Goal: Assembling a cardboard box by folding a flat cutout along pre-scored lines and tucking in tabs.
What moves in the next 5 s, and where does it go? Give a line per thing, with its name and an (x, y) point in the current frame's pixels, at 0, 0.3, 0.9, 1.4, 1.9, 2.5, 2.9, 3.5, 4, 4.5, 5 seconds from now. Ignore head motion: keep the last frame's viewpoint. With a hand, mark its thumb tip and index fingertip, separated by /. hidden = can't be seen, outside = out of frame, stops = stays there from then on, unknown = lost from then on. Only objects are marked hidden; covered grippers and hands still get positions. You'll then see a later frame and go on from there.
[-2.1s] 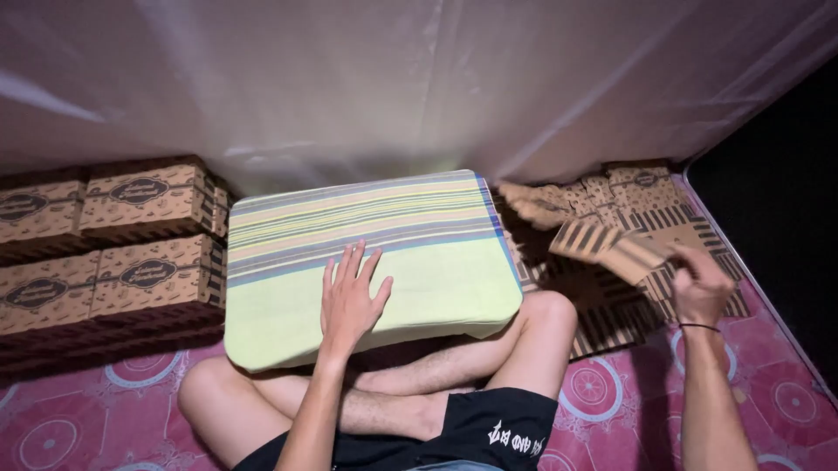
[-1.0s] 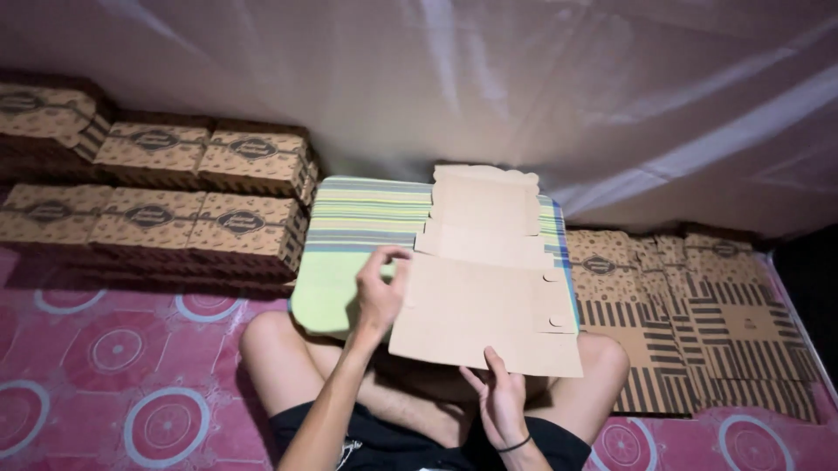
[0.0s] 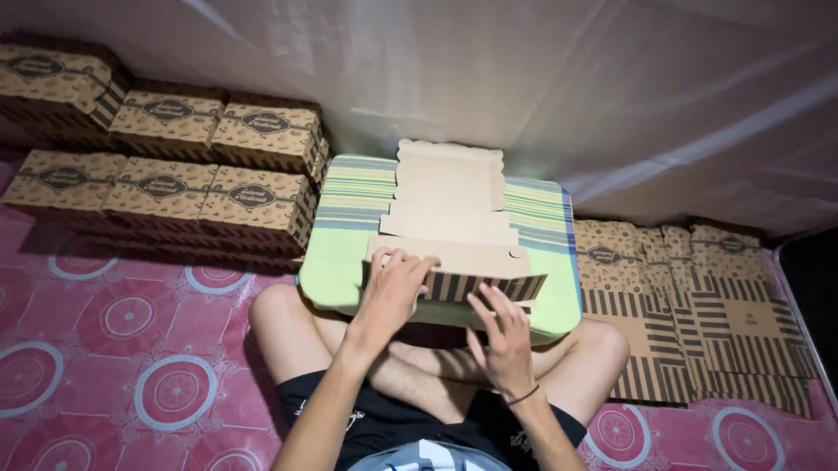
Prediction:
left hand: (421, 288)/(436, 258) (424, 282)/(433, 271) (430, 287)/(436, 278) (452, 293)/(446, 277) (456, 278)/(459, 285) (416, 270)/(417, 274) (391, 273)/(393, 274) (438, 281)/(439, 280) (457, 286)/(465, 293) (451, 288)/(451, 289) (406, 284)/(406, 283)
right hand: (470, 329)/(472, 295) (458, 316)/(464, 281) (466, 304)/(467, 277) (471, 298)/(469, 282) (478, 283)/(470, 286) (510, 278)/(497, 282) (535, 284)/(519, 281) (527, 292)/(506, 287) (485, 286)/(470, 290) (505, 292)/(487, 294) (519, 296)/(502, 297)

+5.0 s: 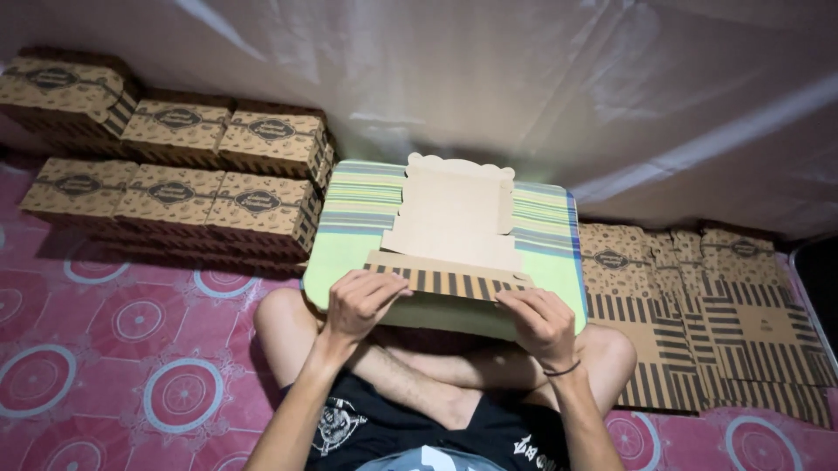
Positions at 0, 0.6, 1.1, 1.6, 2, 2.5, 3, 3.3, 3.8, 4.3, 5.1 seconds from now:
left hand: (405, 287)/(405, 286) (453, 295)/(450, 291) (471, 296)/(470, 302) (406, 240)/(399, 236) (404, 232)/(399, 210) (460, 271)/(449, 235) (457, 272)/(450, 232) (465, 279)/(450, 233) (461, 283)/(451, 241) (469, 266)/(462, 266) (430, 263)/(433, 268)
right hand: (517, 297)/(499, 299) (515, 302)/(502, 293) (503, 298)/(492, 298) (496, 239)/(508, 234) (479, 247)/(478, 228) (459, 262)/(463, 231) (458, 254)/(457, 226) (455, 255)/(460, 228) (470, 251)/(461, 245) (488, 264)/(473, 268) (504, 268)/(488, 271)

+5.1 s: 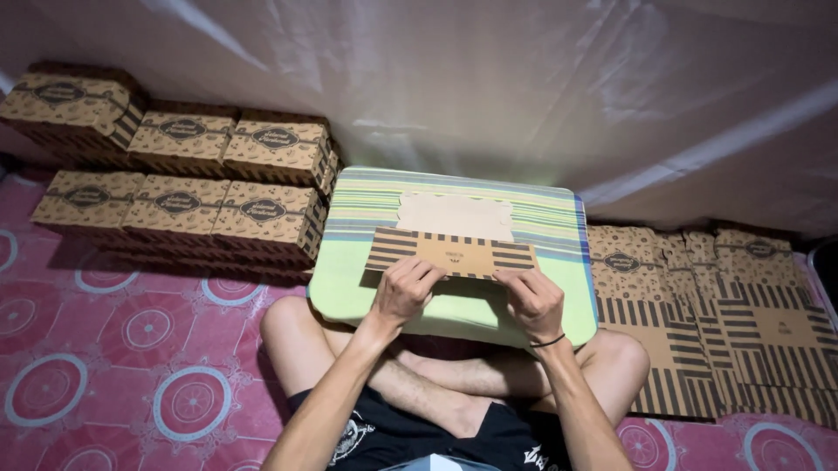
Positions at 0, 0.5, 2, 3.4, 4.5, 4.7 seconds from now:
left hand: (438, 268)/(441, 273) (415, 261)/(422, 264) (479, 267)/(481, 268) (394, 270)/(399, 272) (415, 268)/(433, 265) (418, 274)/(427, 236)
right hand: (512, 273)/(496, 277) (522, 268)/(507, 271) (494, 271)/(480, 271) (545, 284)/(524, 282) (513, 274)/(532, 254) (510, 291)/(526, 257)

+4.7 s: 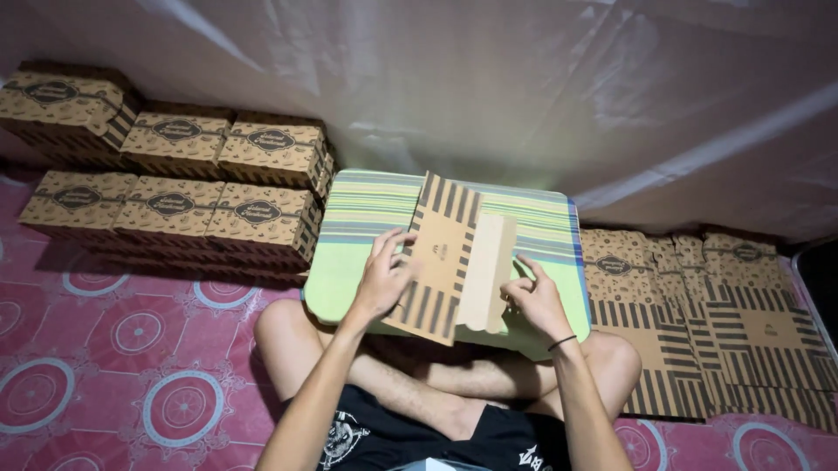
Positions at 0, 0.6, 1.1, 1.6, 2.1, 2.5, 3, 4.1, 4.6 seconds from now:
printed brown cardboard box cutout: (449, 259) (478, 261) (458, 251) (449, 240) (444, 231) (448, 229) (449, 233) stops
left hand: (411, 275)/(420, 237) (450, 295)/(453, 248) (440, 220)/(432, 188) (444, 344)/(455, 301) (433, 286)/(441, 267) (438, 281)/(443, 286) (448, 286)/(456, 290) (412, 275)/(415, 280) (398, 280)/(404, 288)
right hand: (504, 292)/(519, 258) (502, 309)/(499, 304) (461, 327)/(448, 337) (470, 307)/(459, 326) (484, 290)/(476, 282) (491, 286)/(474, 286) (480, 287)/(469, 287) (518, 286)/(504, 291) (519, 288)/(508, 293)

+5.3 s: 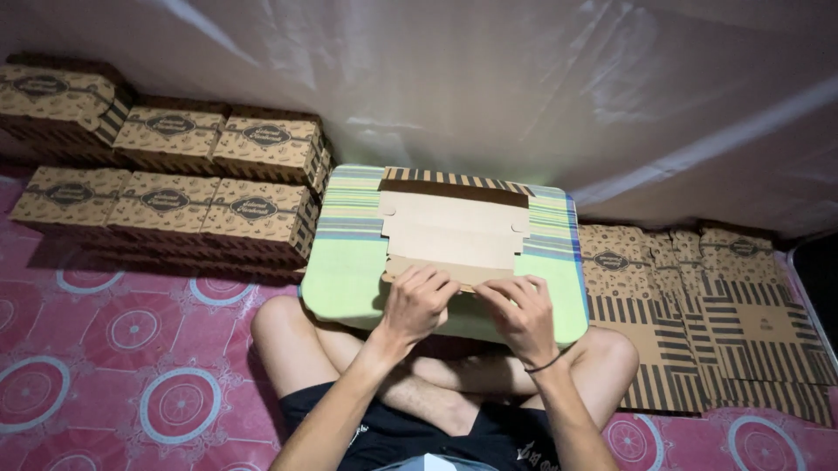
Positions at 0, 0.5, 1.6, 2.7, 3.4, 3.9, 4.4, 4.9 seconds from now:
left hand: (443, 285)/(452, 289) (450, 291)/(459, 292) (444, 235)/(436, 214) (457, 261)/(461, 231) (459, 261)/(446, 227) stops
right hand: (489, 291)/(476, 289) (500, 292)/(484, 293) (475, 232)/(473, 224) (462, 260)/(468, 229) (461, 255)/(481, 226) stops

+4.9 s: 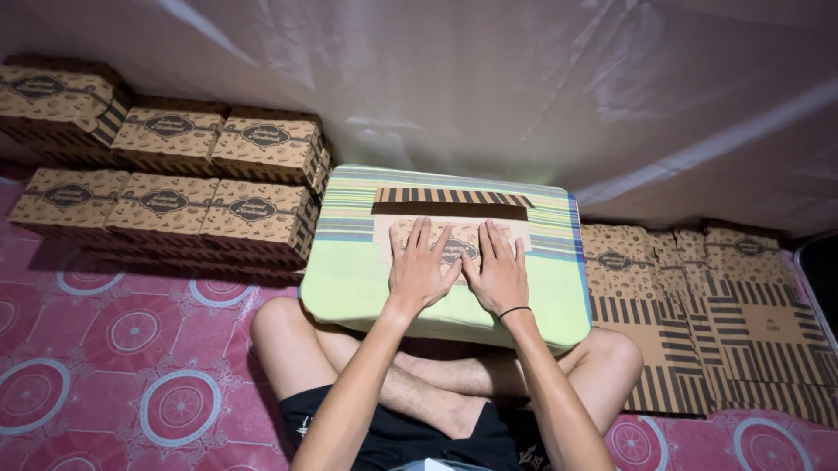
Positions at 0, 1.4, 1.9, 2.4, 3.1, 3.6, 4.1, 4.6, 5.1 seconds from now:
left hand: (460, 263)/(449, 230) (468, 260)/(471, 264) (470, 267)/(470, 272) (453, 265)/(457, 268) (435, 256)/(435, 257) (415, 258)/(416, 261) (437, 265)/(445, 267) (452, 269)/(460, 270) (413, 265)/(418, 269)
right hand: (462, 255)/(481, 225) (494, 271)/(474, 269) (492, 271)/(479, 269) (508, 270)/(499, 273) (519, 265)/(510, 268) (531, 271)/(515, 271) (490, 277)/(482, 267) (503, 273)/(490, 274) (528, 281)/(511, 282)

